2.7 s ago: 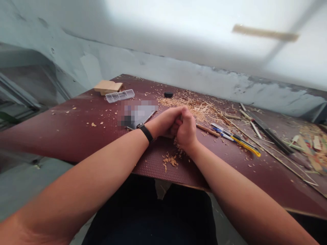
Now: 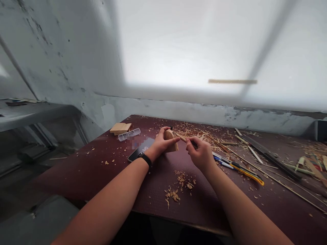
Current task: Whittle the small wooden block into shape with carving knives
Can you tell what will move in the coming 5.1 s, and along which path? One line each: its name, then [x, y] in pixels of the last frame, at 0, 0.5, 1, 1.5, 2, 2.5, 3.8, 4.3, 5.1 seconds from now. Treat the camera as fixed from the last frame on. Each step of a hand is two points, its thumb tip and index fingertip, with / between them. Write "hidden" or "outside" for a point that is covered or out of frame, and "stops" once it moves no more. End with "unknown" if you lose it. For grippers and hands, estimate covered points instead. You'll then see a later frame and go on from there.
wooden-handled carving knife: [188, 142] [183, 146] [184, 146] [182, 146] [182, 146] hidden [180, 146] [180, 147] [184, 147]
right hand: [184, 142]/[184, 138] [178, 149]/[179, 146] [178, 151]/[181, 147] [176, 153]/[180, 149] [177, 153]/[180, 150] unknown

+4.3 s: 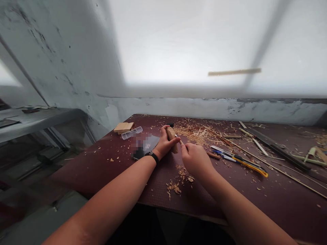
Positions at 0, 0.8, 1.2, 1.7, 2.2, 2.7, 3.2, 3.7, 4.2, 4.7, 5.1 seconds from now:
small wooden block with a rounded edge: [172, 140] [177, 143] [175, 141] [177, 146] [177, 149] [181, 153] [182, 153] [181, 153] [180, 153] [180, 154] [179, 156]
wooden-handled carving knife: [181, 142] [184, 142] [186, 137] [186, 131] [192, 133] [196, 129] [195, 130] [192, 131] [192, 130] [190, 131] [192, 134]
left hand: [176, 134]/[174, 129] [178, 136]/[176, 130] [176, 134]/[175, 129] [181, 135]/[186, 135] unknown
right hand: [178, 153]/[182, 150] [178, 149]/[182, 144] [181, 142]/[184, 139] [180, 137]/[177, 136] [185, 138]/[182, 143] [189, 136]/[190, 142] [185, 139]/[189, 143] [186, 134]/[181, 138] [186, 134]/[190, 145] [184, 135]/[180, 137] [182, 136]/[178, 138]

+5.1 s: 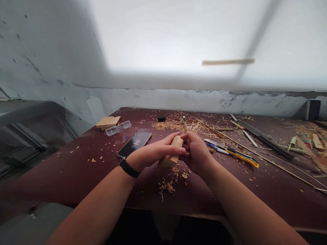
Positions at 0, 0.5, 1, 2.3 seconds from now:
small wooden block with a rounded edge: [172, 153] [158, 153] [157, 156] [158, 170]
wooden-handled carving knife: [185, 128] [180, 146] [179, 148] [186, 145]
left hand: [185, 151]/[186, 135] [171, 145]/[172, 145] [171, 148]/[172, 149] [162, 168]/[176, 130]
right hand: [175, 130]/[171, 133] [169, 140]/[165, 145] [168, 142]/[165, 148] [183, 170]/[166, 162]

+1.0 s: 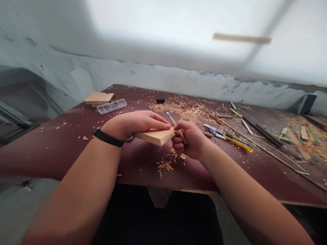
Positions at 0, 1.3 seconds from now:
small wooden block with a rounded edge: [156, 136] [161, 148]
wooden-handled carving knife: [178, 130] [193, 123]
left hand: [172, 128]/[171, 131] [166, 145]/[183, 106]
right hand: [168, 124]/[164, 129] [189, 149]/[170, 140]

